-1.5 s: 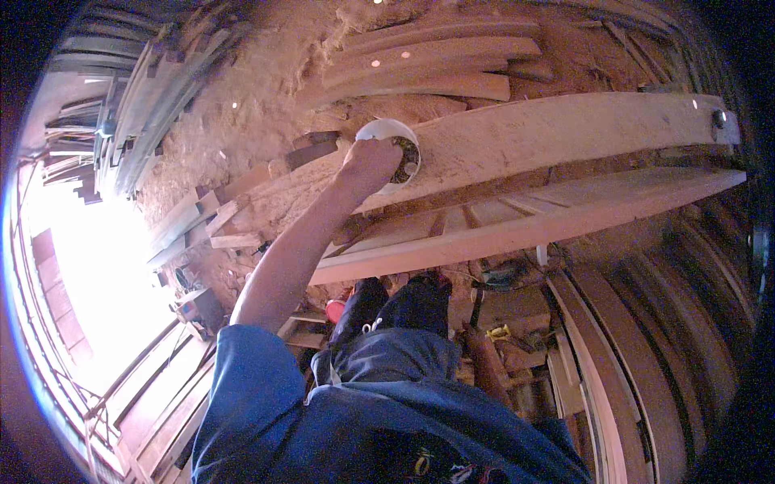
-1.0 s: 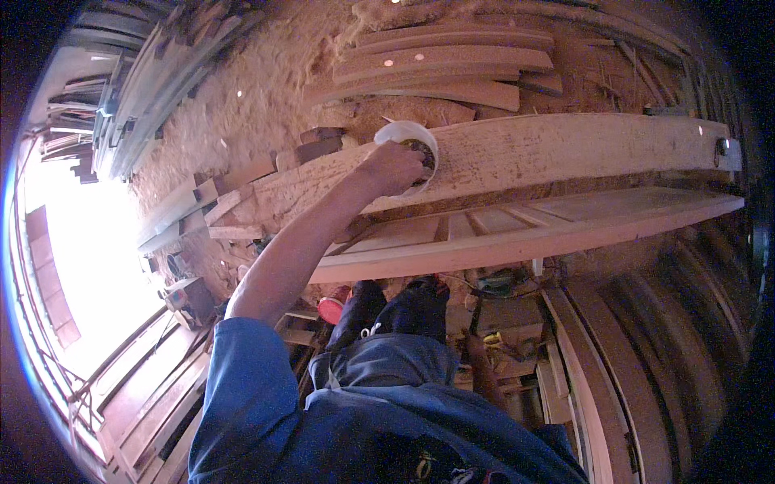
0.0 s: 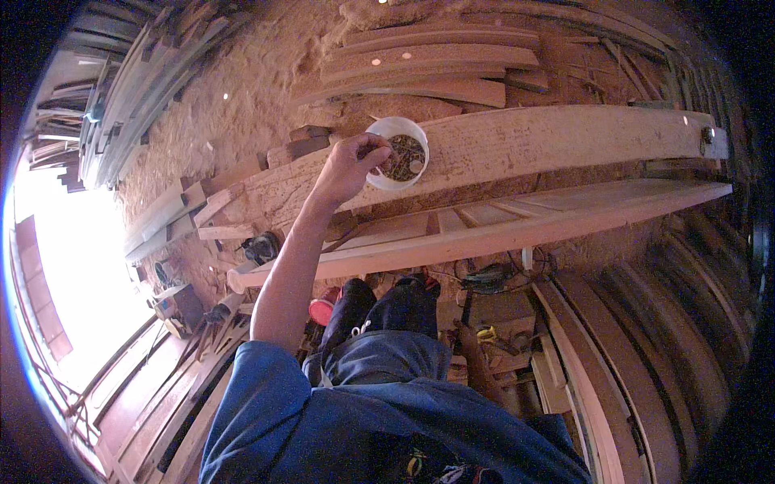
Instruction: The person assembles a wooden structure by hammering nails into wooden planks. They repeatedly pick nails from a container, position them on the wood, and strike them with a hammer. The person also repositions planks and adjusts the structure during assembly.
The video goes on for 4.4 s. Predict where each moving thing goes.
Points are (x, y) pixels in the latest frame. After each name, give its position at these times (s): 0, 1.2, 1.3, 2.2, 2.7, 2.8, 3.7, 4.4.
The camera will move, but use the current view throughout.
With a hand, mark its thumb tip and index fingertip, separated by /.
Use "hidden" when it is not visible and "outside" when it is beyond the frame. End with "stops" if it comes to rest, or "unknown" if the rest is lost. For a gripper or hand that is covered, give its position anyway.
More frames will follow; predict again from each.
hammer with dark handle: (466, 309) (458, 312) (454, 312) (432, 330) (389, 318) (387, 316) (385, 319) (385, 305)
small metal nail: (389, 151) (342, 241) (334, 247) (324, 249) (332, 250) (328, 254) (307, 254) (318, 252)
left hand: (386, 151)/(385, 151) (336, 238)/(338, 239) (327, 242)/(331, 241) (324, 256)/(323, 244) (329, 254)/(328, 244) (330, 257)/(327, 246) (306, 261)/(306, 252) (316, 256)/(316, 248)
right hand: (456, 321)/(454, 326) (448, 323)/(444, 327) (443, 326)/(440, 329) (408, 352)/(411, 351) (381, 358)/(387, 349) (381, 356)/(386, 347) (377, 355)/(380, 349) (380, 346)/(387, 339)

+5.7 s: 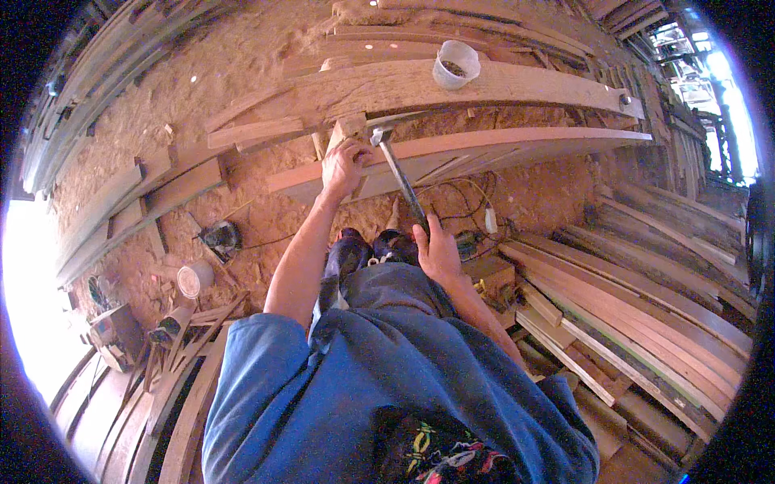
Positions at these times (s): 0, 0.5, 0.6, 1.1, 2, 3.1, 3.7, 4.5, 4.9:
hammer with dark handle: (403, 181) (416, 185) (422, 190) (406, 172) (430, 156) (431, 158) (405, 178) (409, 178) (445, 226)
wooden paneled door: (463, 154) (463, 154) (463, 154) (450, 155) (454, 157) (457, 154) (455, 155) (454, 155) (481, 150)
left hand: (365, 160)/(367, 153) (353, 160)/(350, 147) (321, 175)/(314, 151) (287, 190)/(282, 170) (288, 188)/(282, 168) (288, 191)/(284, 170) (288, 190)/(283, 170) (290, 189)/(283, 168) (281, 192)/(276, 177)
right hand: (415, 229)/(428, 217) (425, 232)/(435, 219) (428, 238)/(439, 227) (417, 228)/(429, 214) (425, 222)/(439, 202) (432, 219)/(446, 206) (419, 219)/(436, 206) (413, 223)/(427, 213) (449, 255)/(453, 244)

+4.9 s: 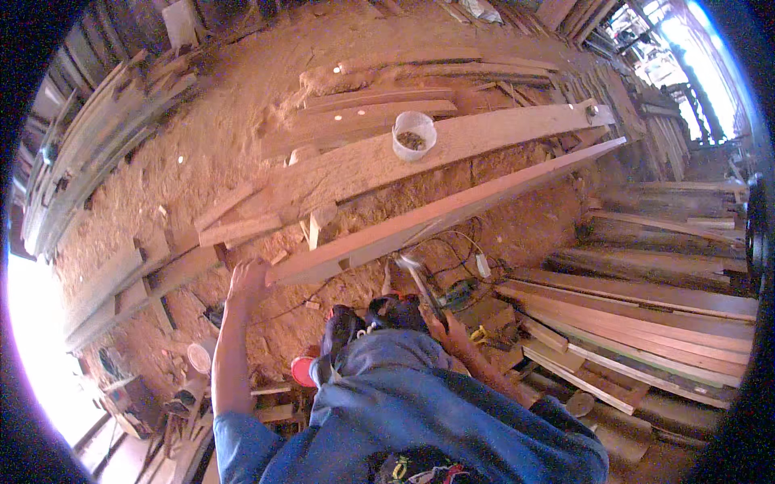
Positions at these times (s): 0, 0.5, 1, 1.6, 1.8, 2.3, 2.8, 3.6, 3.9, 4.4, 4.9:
hammer with dark handle: (426, 293) (467, 326) (471, 323) (474, 320) (475, 322) (469, 316) (452, 307) (266, 221) (268, 218) (267, 221) (257, 240)
wooden paneled door: (451, 214) (447, 198) (447, 198) (401, 227) (394, 228) (396, 222) (387, 226) (386, 228) (393, 224) (391, 225) (414, 216)
left hand: (272, 282)/(266, 268) (304, 215)/(296, 215) (322, 250)/(308, 254) (273, 300)/(272, 299) (270, 302)/(268, 302) (271, 303)/(266, 302) (257, 289)/(256, 284) (278, 263)/(272, 249) (278, 258)/(273, 247) (277, 259)/(273, 249) (270, 287)/(266, 278)
right hand: (433, 319)/(437, 307) (456, 342)/(453, 346) (460, 327)/(459, 335) (474, 325)/(474, 334) (475, 325)/(477, 333) (473, 324)/(472, 332) (462, 327)/(468, 326) (292, 261)/(302, 240) (295, 259)/(303, 238) (292, 261)/(300, 242) (283, 275)/(287, 248)

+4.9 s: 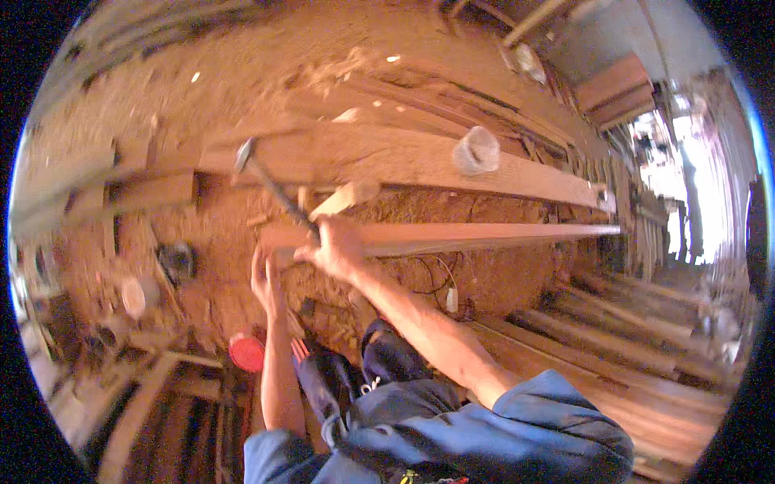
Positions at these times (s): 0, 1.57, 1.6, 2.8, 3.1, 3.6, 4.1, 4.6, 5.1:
hammer with dark handle: (281, 196) (431, 330) (430, 331) (411, 327) (410, 326) (401, 331) (399, 328) (415, 327) (370, 292)
wooden paneled door: (460, 238) (439, 238) stops
small metal nail: hidden hidden hidden hidden hidden (393, 171) (293, 224) (311, 219) (309, 221)
left hand: (269, 259)/(264, 245) (442, 265)/(438, 266) (455, 244)/(452, 246) (448, 158)/(441, 157) (458, 149)/(455, 144) (395, 163)/(391, 164) (293, 221)/(288, 215) (308, 222)/(307, 217) (309, 225)/(308, 219)
right hand: (299, 251)/(314, 220) (433, 342)/(433, 347) (432, 342)/(432, 347) (411, 350)/(419, 351) (408, 352)/(416, 357) (395, 357)/(404, 356) (386, 356)/(397, 357) (401, 366)/(404, 360) (373, 346)/(383, 329)

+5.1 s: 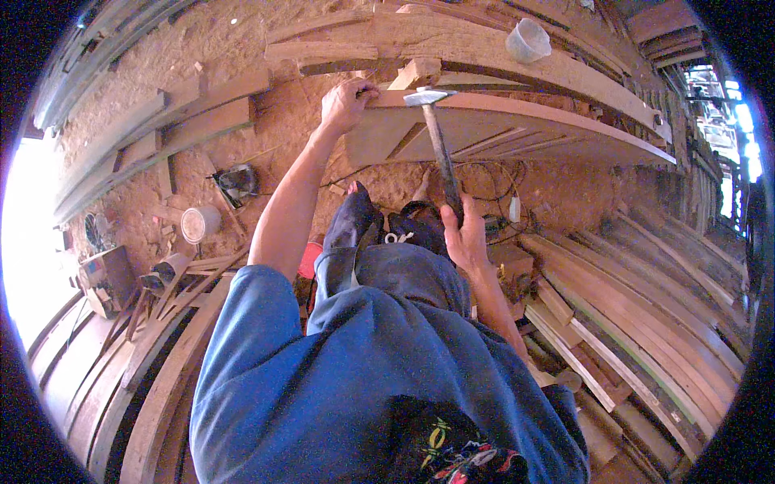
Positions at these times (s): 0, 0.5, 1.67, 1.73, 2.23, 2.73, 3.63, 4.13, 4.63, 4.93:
hammer with dark handle: (441, 150) (415, 130) (446, 153) (450, 157) (467, 169) (434, 131) (466, 112) (424, 126) (462, 107) (451, 118)
left hand: (376, 94)/(374, 92) (375, 99)/(373, 94) (356, 112)/(348, 90) (353, 114)/(343, 94) (357, 107)/(351, 100) stops
right hand: (445, 206)/(455, 192) (427, 178)/(438, 163) (441, 199)/(454, 185) (447, 204)/(458, 192) (463, 222)/(469, 216) (445, 181)/(458, 167) (450, 171)/(466, 156) (443, 173)/(453, 160) (453, 174)/(458, 158) (454, 176)/(459, 159)

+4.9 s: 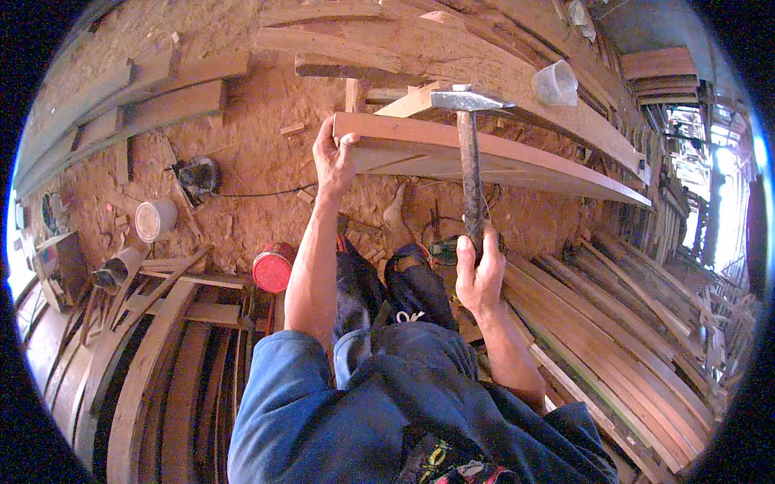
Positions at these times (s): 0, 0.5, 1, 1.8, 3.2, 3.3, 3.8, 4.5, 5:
hammer with dark handle: (471, 169) (463, 162) (529, 181) (426, 177) (494, 284) (493, 288) (484, 269) (476, 282) (495, 262)
wooden paneled door: (490, 156) (491, 155) (487, 155) (491, 156) (519, 174) (521, 174) (527, 169) (523, 170) (520, 167)
left hand: (357, 129)/(347, 118) (356, 128)/(345, 117) (356, 130)/(345, 119) (353, 130)/(345, 117) (358, 144)/(344, 134) (356, 144)/(341, 137) (343, 124)/(326, 110) (342, 129)/(339, 122) (338, 130)/(332, 121)
right hand: (465, 238)/(470, 217) (455, 234)/(463, 218) (467, 235)/(476, 216) (444, 236)/(457, 220) (484, 317)/(486, 312) (483, 318)/(483, 314) (477, 302)/(478, 305) (465, 312)/(464, 309) (490, 297)/(496, 291)

